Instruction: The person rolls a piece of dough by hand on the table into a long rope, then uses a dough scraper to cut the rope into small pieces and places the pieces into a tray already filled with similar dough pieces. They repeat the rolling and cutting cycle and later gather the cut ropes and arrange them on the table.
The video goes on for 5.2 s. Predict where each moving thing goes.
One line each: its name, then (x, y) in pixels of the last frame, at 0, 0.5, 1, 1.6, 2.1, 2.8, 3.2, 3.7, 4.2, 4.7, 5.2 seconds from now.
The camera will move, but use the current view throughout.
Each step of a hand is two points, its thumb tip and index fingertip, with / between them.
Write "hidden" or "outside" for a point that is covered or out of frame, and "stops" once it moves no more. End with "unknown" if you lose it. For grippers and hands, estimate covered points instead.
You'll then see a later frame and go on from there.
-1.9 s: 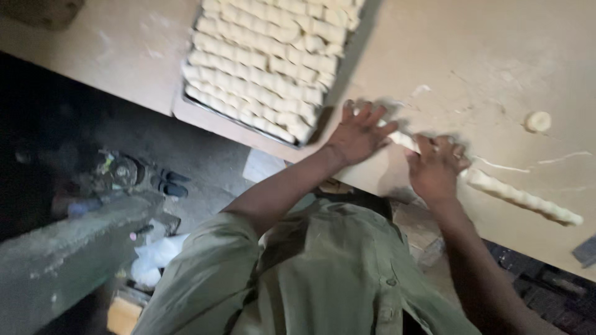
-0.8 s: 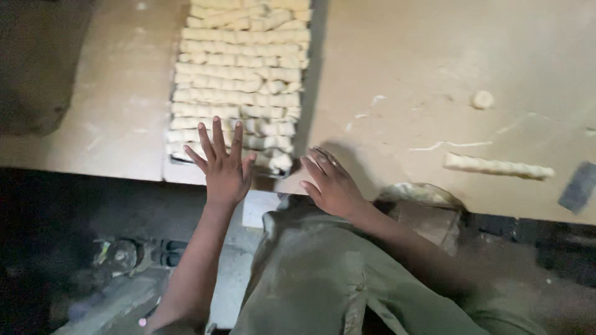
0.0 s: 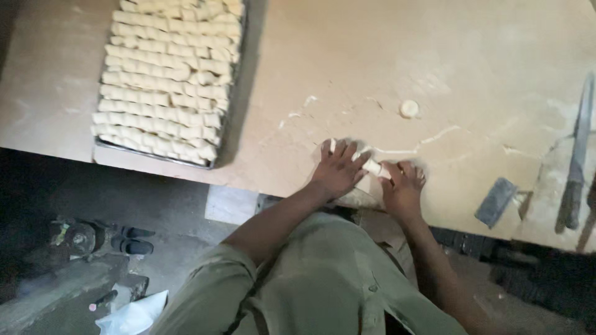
row of cut dough pieces: (373, 167) (216, 56) (171, 28) hidden hidden hidden hidden hidden hidden hidden hidden
small round dough piece: (409, 109) (409, 109) (409, 109) (363, 116) hidden hidden hidden hidden hidden hidden hidden
tray filled with dough pieces: (170, 74) (170, 74) (170, 74) (170, 74) (170, 74) (170, 74) (176, 77) (145, 56) (115, 51) (71, 27) (71, 27)
empty metal tray: hidden hidden hidden hidden hidden outside outside outside outside (156, 11) (293, 108)
left hand: (363, 174)/(368, 153) (233, 90)/(227, 63) (194, 70)/(189, 44) (242, 74)/(240, 67) (203, 158)/(186, 130) (122, 206)/(106, 194) (36, 71)/(15, 51) outside outside (63, 21)/outside outside
right hand: (383, 181)/(383, 165) (259, 82)/(256, 64) (239, 35)/(235, 27) (370, 133)/(377, 124) (253, 41)/(257, 35) (277, 89)/(278, 92) (267, 95)/(268, 102) (240, 82)/(254, 70) (185, 62)/(198, 49) (341, 99)/(309, 86) (312, 156)/(316, 163)

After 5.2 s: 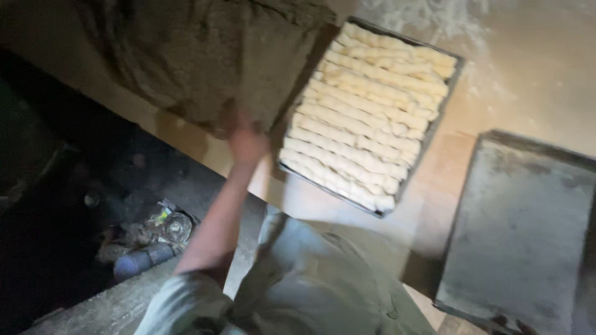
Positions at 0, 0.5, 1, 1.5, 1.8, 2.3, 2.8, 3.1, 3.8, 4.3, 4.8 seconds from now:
empty metal tray: (521, 233) (485, 217) stops
dark brown cloth: (214, 56) (222, 55) (217, 29) outside stops
bundle of dough ropes: hidden hidden hidden (163, 51) (176, 58) (187, 73) (196, 87) (194, 82) (194, 82) outside outside
left hand: (262, 119)/(243, 97) (162, 89)/(161, 97) (155, 93)/(162, 88) outside (159, 103)/(152, 96) (148, 83)/(146, 77) (154, 97)/(155, 96) (148, 72)/(151, 78) (178, 83)/(166, 79) (168, 22)/outside unknown
right hand: (527, 290)/(511, 288) (324, 170)/(337, 150) (247, 126)/(243, 115) outside (198, 45)/(192, 26) (162, 49)/(166, 33) (149, 67)/(148, 56) (158, 60)/(156, 49) (156, 55)/(160, 53) outside unknown

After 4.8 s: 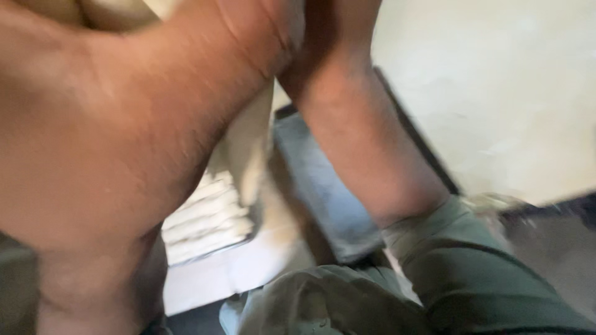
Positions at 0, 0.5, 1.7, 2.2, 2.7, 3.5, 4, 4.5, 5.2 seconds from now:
bundle of dough ropes: hidden outside hidden hidden hidden hidden (486, 57) (486, 57) hidden
bundle of dough ropes: (62, 187) (62, 187) (62, 187) (76, 215) (53, 222) outside (40, 77) outside (469, 69)
left hand: (282, 61)/outside outside (90, 265)/(54, 256) outside outside outside unknown

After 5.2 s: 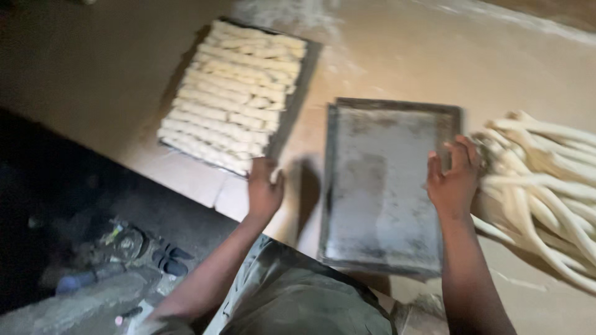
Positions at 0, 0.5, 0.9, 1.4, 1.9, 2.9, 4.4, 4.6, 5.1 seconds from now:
tray filled with dough pieces: (235, 98) (242, 102) (243, 112) (130, 102) (63, 49) (6, 33) hidden hidden hidden
empty metal tray: (389, 186) (389, 186) (389, 186) (389, 186) hidden hidden (386, 186) (369, 179) (312, 151)
left hand: (284, 173)/(278, 169) (235, 175)/(242, 185) (206, 166)/(210, 176) (63, 86)/(68, 90) (9, 9)/(21, 18) outside (328, 186)/(328, 174) (322, 173)/(325, 159) (349, 179)/(351, 168)
right hand: (432, 153)/(445, 143) (304, 48)/(318, 31) (305, 68)/(307, 70) (187, 110)/(213, 98) (127, 78)/(145, 66) (50, 5)/(56, 1) (261, 328)/(273, 322) outside outside

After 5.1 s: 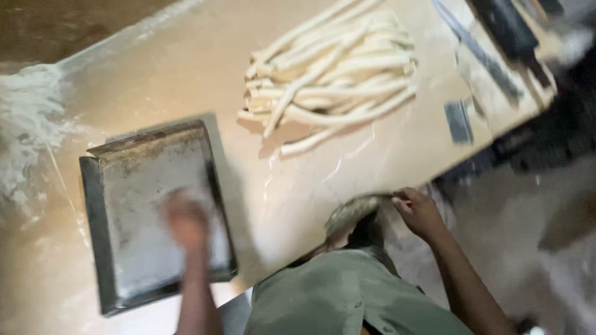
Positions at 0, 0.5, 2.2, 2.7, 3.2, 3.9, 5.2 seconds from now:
empty metal tray: (158, 219) (158, 219) (164, 207) (170, 201) (151, 216) (146, 218) (146, 218)
single dough rope: hidden hidden hidden hidden hidden (336, 132) (343, 145)
left hand: (205, 203)/(197, 194) (269, 108)/(254, 99) (248, 190)/(231, 182) (244, 188)/(230, 181) (234, 210)/(219, 191) (273, 215)/(254, 206) (356, 167)/(349, 145)
right hand: (393, 202)/(395, 195) (367, 91)/(361, 76) (113, 132)/(94, 103) (79, 101)/(84, 89) (540, 44)/(532, 47) (430, 98)/(426, 96) (432, 151)/(447, 122)

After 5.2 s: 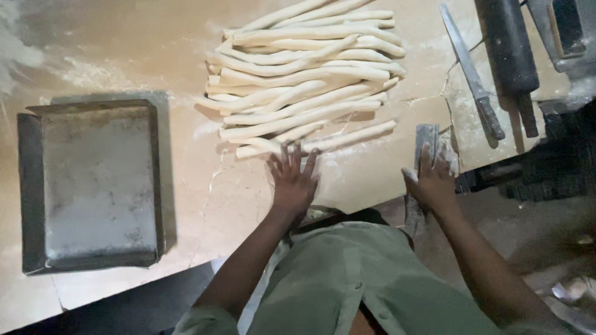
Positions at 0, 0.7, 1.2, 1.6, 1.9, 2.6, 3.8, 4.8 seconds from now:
single dough rope: (315, 146) (312, 172) (322, 168) (317, 161) (326, 185) (310, 177) (321, 179) (333, 174)
metal dough scraper: (426, 144) (423, 135) (423, 135) (423, 135) (423, 135) (423, 135) (246, 200) (283, 187)
left hand: (318, 175)/(314, 151) (316, 213)/(305, 187) (319, 201)/(312, 174) (267, 150)/(255, 124) (280, 212)/(280, 186) (256, 191)/(239, 171) (238, 212)/(234, 200) (269, 195)/(261, 174)
right hand: (404, 172)/(428, 145) (353, 193)/(356, 159) (338, 183)/(351, 156) (291, 140)/(306, 107) (337, 195)/(344, 167) (360, 159)/(367, 128) (265, 218)/(257, 191) (297, 200)/(299, 177)

